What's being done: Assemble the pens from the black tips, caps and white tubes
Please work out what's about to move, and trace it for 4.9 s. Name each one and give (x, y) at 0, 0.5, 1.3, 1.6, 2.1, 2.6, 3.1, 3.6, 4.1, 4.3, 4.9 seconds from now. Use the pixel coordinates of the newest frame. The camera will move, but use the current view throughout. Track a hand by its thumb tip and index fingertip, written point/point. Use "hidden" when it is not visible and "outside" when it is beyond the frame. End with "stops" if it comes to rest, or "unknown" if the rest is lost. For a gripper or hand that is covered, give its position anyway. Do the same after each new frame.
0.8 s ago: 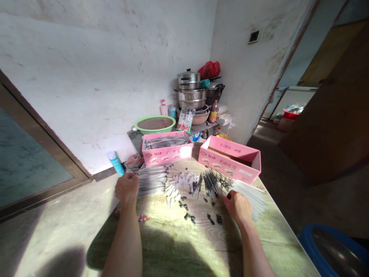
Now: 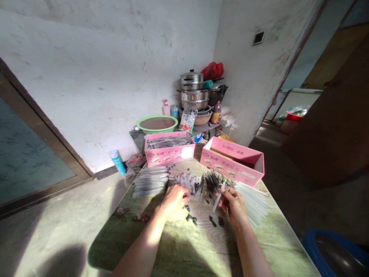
white pen tube: (219, 198) (217, 198) (239, 189) (236, 189) (230, 190) (222, 190) (223, 191) (211, 191) stops
left hand: (187, 198)/(189, 200) (199, 199)/(198, 200) (192, 198)/(193, 201) (192, 198)/(193, 201) (195, 197)/(196, 200) (189, 184)/(190, 186) (184, 197)/(187, 198) (201, 195)/(196, 193) stops
right hand: (221, 187)/(221, 193) (218, 188)/(219, 195) (247, 186)/(249, 192) (245, 186)/(247, 191) (237, 185)/(238, 190) (228, 187)/(229, 190) (229, 188)/(230, 191) (220, 189)/(220, 190) stops

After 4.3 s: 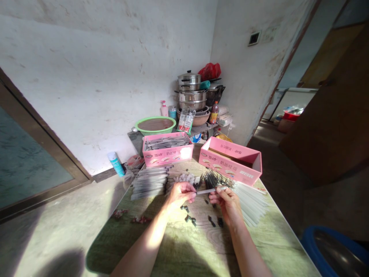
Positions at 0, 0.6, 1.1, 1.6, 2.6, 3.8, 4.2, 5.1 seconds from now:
white pen tube: (209, 191) (208, 191) (208, 191) (208, 191) (211, 191) (214, 198) (205, 197) (202, 199)
left hand: (201, 195)/(195, 193) (201, 194)/(195, 193) (200, 194)/(194, 195) (201, 195)/(194, 194) (191, 185)/(188, 182) (188, 188)/(189, 186) (194, 187)/(194, 187) (199, 195)/(199, 193)
right hand: (216, 189)/(217, 190) (215, 189)/(216, 190) (216, 189)/(216, 191) (216, 189)/(217, 191) (218, 188)/(218, 192) (212, 189)/(208, 193) (205, 197)/(204, 200) (202, 202)/(201, 193)

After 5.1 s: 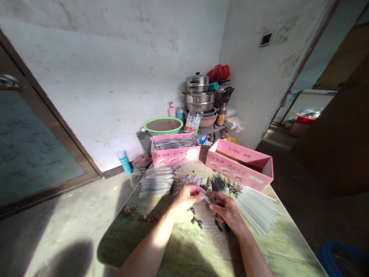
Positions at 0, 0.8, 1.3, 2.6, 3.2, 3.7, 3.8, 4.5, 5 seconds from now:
white pen tube: (209, 202) (207, 204) (209, 199) (206, 202) (179, 181) (157, 175) (158, 175) hidden hidden
left hand: (205, 197)/(205, 196) (197, 189)/(193, 188) (198, 188)/(195, 187) (202, 193)/(200, 194) (178, 180)/(177, 179) (149, 178)/(151, 176) (149, 178)/(152, 176) (193, 191)/(197, 192) (189, 190)/(193, 191)
right hand: (208, 205)/(207, 195) (211, 199)/(212, 198) (211, 203)/(211, 203) (210, 205)/(210, 207) (216, 195)/(216, 203) (219, 193)/(219, 202) (223, 191)/(224, 201) (217, 199)/(219, 201) (220, 199)/(219, 203)

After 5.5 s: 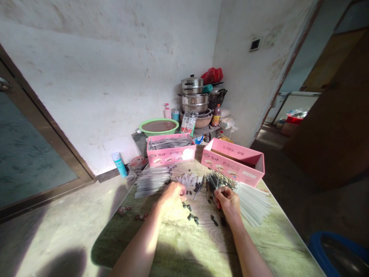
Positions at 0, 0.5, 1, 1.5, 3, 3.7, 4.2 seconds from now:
thin black-tipped pen refill: (217, 189) (216, 193) (218, 192) (217, 192) (210, 197) (204, 196) (203, 199)
left hand: (184, 197)/(186, 196) (196, 193)/(196, 192) (189, 194)/(192, 192) (186, 206)/(191, 208) (181, 191)/(186, 192) (200, 194)/(201, 193) (203, 199)/(202, 199)
right hand: (215, 189)/(218, 195) (214, 190)/(218, 194) (218, 187)/(220, 191) (217, 188)/(220, 190) (209, 192)/(211, 197) (203, 198)/(207, 206) (200, 202)/(206, 211)

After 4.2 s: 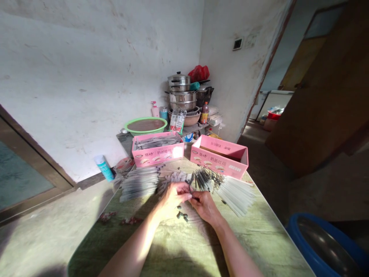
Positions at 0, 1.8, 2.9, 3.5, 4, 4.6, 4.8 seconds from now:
white pen tube: hidden (212, 182) (202, 183) (204, 183) (197, 184) stops
left hand: (192, 196)/(191, 196) (189, 201)/(191, 203) (182, 179)/(186, 178) (193, 196)/(193, 195) (187, 182)/(183, 183) stops
right hand: (189, 199)/(195, 207) (217, 179)/(218, 181) (209, 183)/(210, 184) (210, 184)/(212, 184) (207, 185)/(208, 185) stops

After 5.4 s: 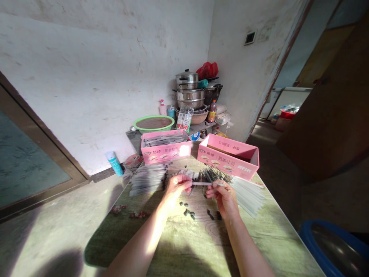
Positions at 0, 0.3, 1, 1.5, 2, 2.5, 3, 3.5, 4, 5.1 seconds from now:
white pen tube: (204, 184) (204, 184) (203, 184) (203, 184) (202, 184) (151, 166) (151, 167) hidden hidden hidden
left hand: (194, 182)/(191, 183) (194, 185)/(190, 182) (194, 186)/(190, 178) (194, 186)/(191, 177) (195, 182)/(193, 179) (143, 166)/(147, 165) (141, 169)/(144, 165) (181, 180)/(186, 178) (180, 183)/(185, 184) (187, 188)/(191, 187)
right hand: (212, 184)/(214, 185) (211, 183)/(213, 187) (211, 182)/(212, 188) (211, 182)/(211, 188) (210, 182)/(211, 188) (213, 181)/(213, 184) (227, 178)/(228, 186) (236, 192)/(238, 191) (234, 191)/(234, 195) (214, 182)/(215, 189)

